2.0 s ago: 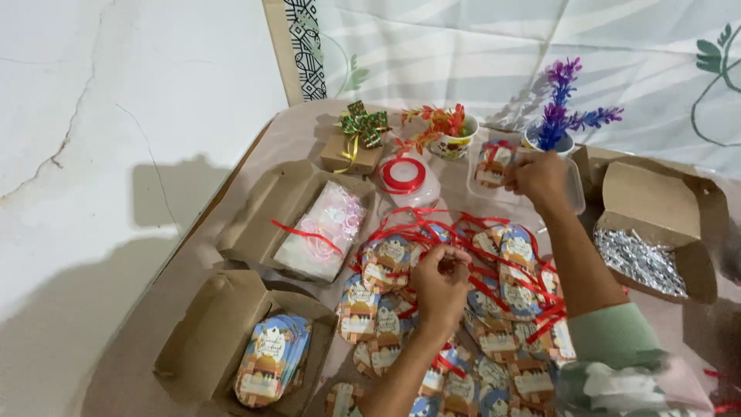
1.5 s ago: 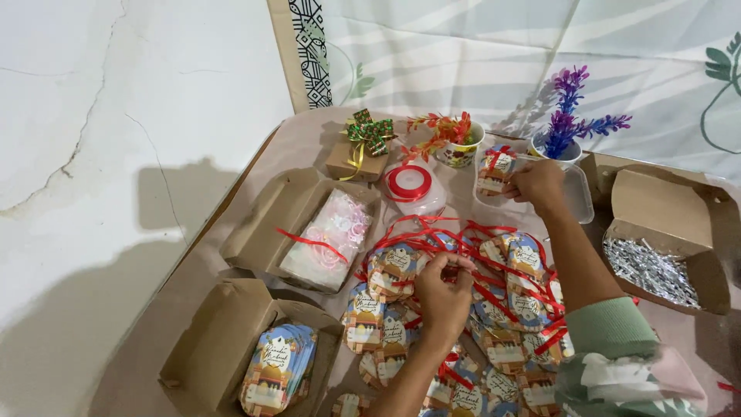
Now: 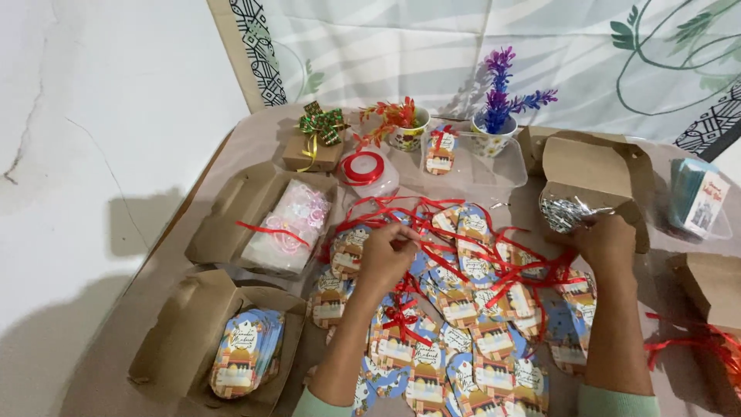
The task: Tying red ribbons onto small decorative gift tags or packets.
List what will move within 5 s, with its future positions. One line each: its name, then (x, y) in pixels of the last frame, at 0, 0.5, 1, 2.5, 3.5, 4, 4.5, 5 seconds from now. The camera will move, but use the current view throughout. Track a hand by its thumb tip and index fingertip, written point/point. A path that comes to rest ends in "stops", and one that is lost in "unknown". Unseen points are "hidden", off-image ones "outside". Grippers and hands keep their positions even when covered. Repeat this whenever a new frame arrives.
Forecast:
silver twist tie: (600, 212) (584, 210) (595, 210) (455, 234) (429, 232) (422, 234) (432, 235) (438, 235)
left hand: (417, 243)/(419, 244) (444, 280)/(433, 264) (442, 285)/(439, 270) (433, 239)/(438, 235) (421, 224)/(425, 230) (415, 220)/(414, 226) (399, 262)/(404, 260) (398, 294)/(399, 289)
right hand: (572, 231)/(580, 233) (586, 218)/(590, 234) (603, 217)/(589, 203) (467, 234)/(455, 241) (436, 239)/(436, 245) (427, 248)/(429, 251) (439, 242)/(436, 243) (444, 245)/(439, 245)

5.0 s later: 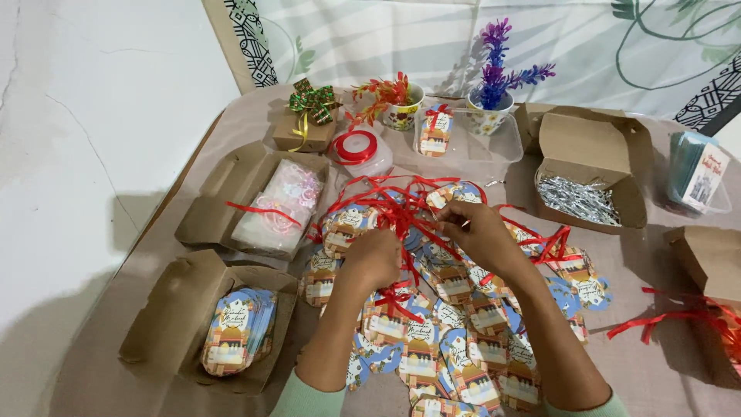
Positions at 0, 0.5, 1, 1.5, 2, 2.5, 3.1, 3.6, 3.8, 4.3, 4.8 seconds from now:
silver twist tie: (435, 217) (432, 212) (422, 213) (439, 201) (437, 200) (450, 193) (425, 195) (424, 196) (425, 194) (425, 195) (436, 207)
small red ribbon bow: (391, 297) (409, 220) (415, 212) (429, 209) (428, 207) (423, 204) (425, 205) (425, 205) (424, 203) (425, 203) (437, 217)
left hand: (395, 276)/(396, 272) (409, 238)/(411, 227) (413, 218)/(413, 205) (426, 209)/(416, 187) (430, 213)/(421, 192) (412, 202)/(407, 188) (422, 205)/(414, 184) (422, 204)/(415, 183) (423, 205)/(417, 186) (424, 203)/(417, 186) (437, 221)/(425, 196)
right hand: (442, 226)/(436, 226) (444, 224)/(438, 223) (419, 240)/(421, 229) (446, 210)/(441, 213) (441, 206)/(438, 210) (450, 210)/(451, 196) (432, 214)/(447, 185) (430, 217)/(438, 186) (428, 216)/(438, 186) (424, 222)/(430, 191) (444, 215)/(435, 202)

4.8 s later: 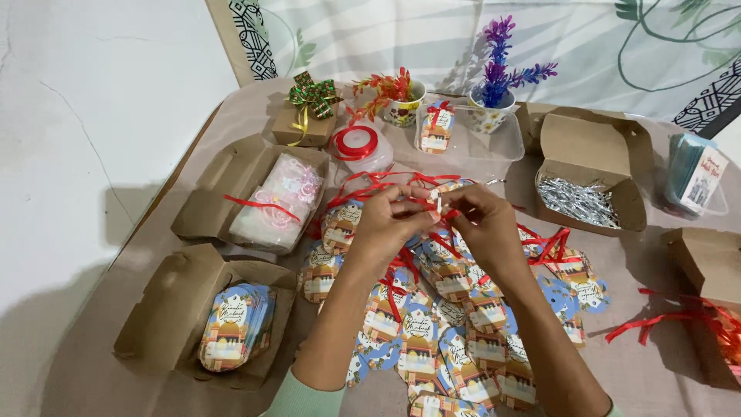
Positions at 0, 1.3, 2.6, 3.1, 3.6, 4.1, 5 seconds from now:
silver twist tie: (438, 204) (437, 201) (437, 203) (435, 201) (437, 200) (450, 193) (447, 190)
right hand: (445, 212)/(438, 199) (435, 210)/(438, 194) (442, 202)/(453, 195) (438, 207)/(446, 194) (439, 208)/(440, 203) stops

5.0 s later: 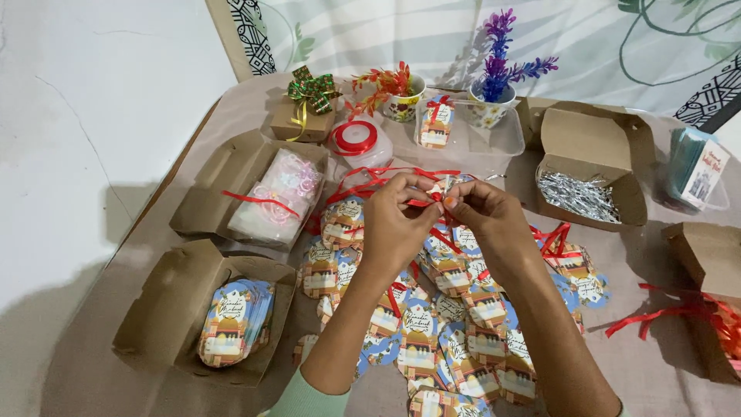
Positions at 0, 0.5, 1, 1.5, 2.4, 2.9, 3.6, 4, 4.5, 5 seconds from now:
silver twist tie: (447, 186) (449, 188) (453, 186) (452, 183) (465, 182) (463, 183) (460, 189) (450, 201) (443, 203) (441, 199)
small red ribbon bow: (434, 200) (441, 202) (446, 198) (446, 199) (460, 202) (458, 202) (455, 201) (449, 209) (443, 214) (441, 213)
left hand: (439, 207)/(432, 187) (445, 210)/(442, 183) (441, 204)/(445, 187) (440, 202)/(445, 184) (441, 259)/(430, 240) (447, 257)/(438, 232) (425, 217)/(435, 212) (414, 205)/(420, 185) (434, 206)/(431, 192) (434, 205)/(434, 181)
right hand: (443, 201)/(443, 198) (455, 195)/(453, 202) (452, 194)/(448, 198) (453, 195)/(451, 201) (465, 192)/(468, 198) (465, 193)/(464, 198) (463, 196)/(464, 197) (456, 205)/(453, 205) (451, 210)/(445, 206) (447, 209)/(442, 204)

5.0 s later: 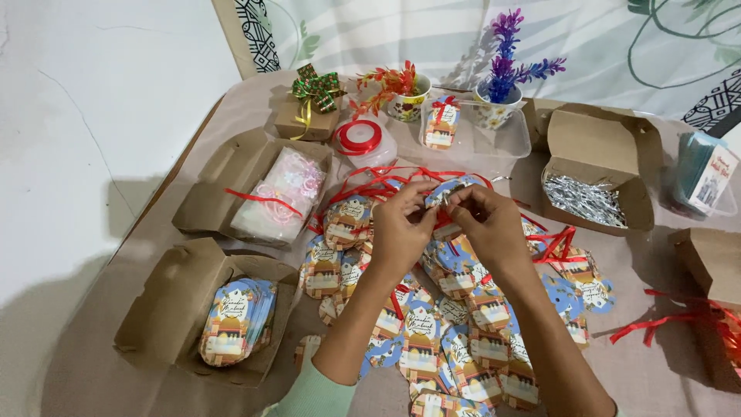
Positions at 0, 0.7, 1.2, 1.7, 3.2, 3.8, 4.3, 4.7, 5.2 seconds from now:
silver twist tie: (445, 199) hidden hidden hidden hidden (439, 202) (440, 186) (448, 185) (451, 184)
small red ribbon bow: (445, 214) (442, 216) (444, 216) (446, 215) (443, 218) (437, 213) (442, 208) (453, 203) (455, 202)
blue and brown gift tag: (446, 206) (446, 206) (448, 205) (448, 206) (448, 211) (444, 219) (446, 221) (448, 224) (452, 224)
left hand: (438, 206)/(438, 181) (437, 201)/(440, 194) (440, 204)/(442, 195) (441, 206)/(445, 194) (439, 201)/(444, 189) (432, 190)/(437, 188) (436, 194)/(445, 196) (444, 204)/(446, 187) (447, 207)/(446, 187)
right hand: (450, 210)/(446, 205) (451, 210)/(446, 202) (451, 209)/(450, 201) (453, 211)/(451, 203) (442, 209)/(442, 204) (444, 215)/(442, 198) (446, 206)/(452, 189) stops

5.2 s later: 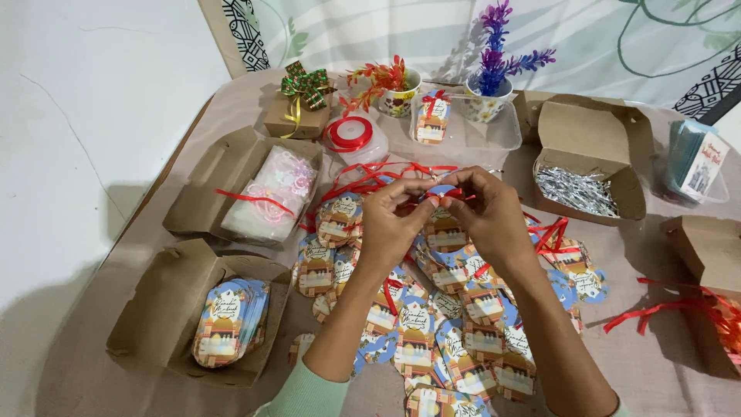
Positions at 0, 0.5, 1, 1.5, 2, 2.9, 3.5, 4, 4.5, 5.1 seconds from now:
small red ribbon bow: (446, 196) (449, 194) (450, 195) (450, 199) (450, 200) (449, 200) (445, 196) (440, 188) (434, 185) (429, 188)
blue and brown gift tag: (443, 218) (448, 219) (445, 222) (443, 226) (443, 223) (440, 222) (436, 223) (437, 215) (434, 213) (424, 213)
left hand: (438, 200)/(436, 180) (439, 199)/(438, 179) (442, 206)/(441, 184) (441, 207)/(442, 188) (438, 208)/(443, 192) (441, 210)/(441, 196) (440, 207)/(438, 189) (433, 196)/(424, 178) (428, 193)/(417, 172) (420, 187)/(402, 179)
right hand: (440, 199)/(441, 183) (445, 196)/(444, 177) (440, 201)/(439, 181) (439, 205)/(434, 189) (439, 207)/(435, 192) (445, 208)/(443, 199) (442, 203)/(440, 197) (438, 198)/(451, 189) (434, 196)/(436, 191) (434, 207)/(430, 206)

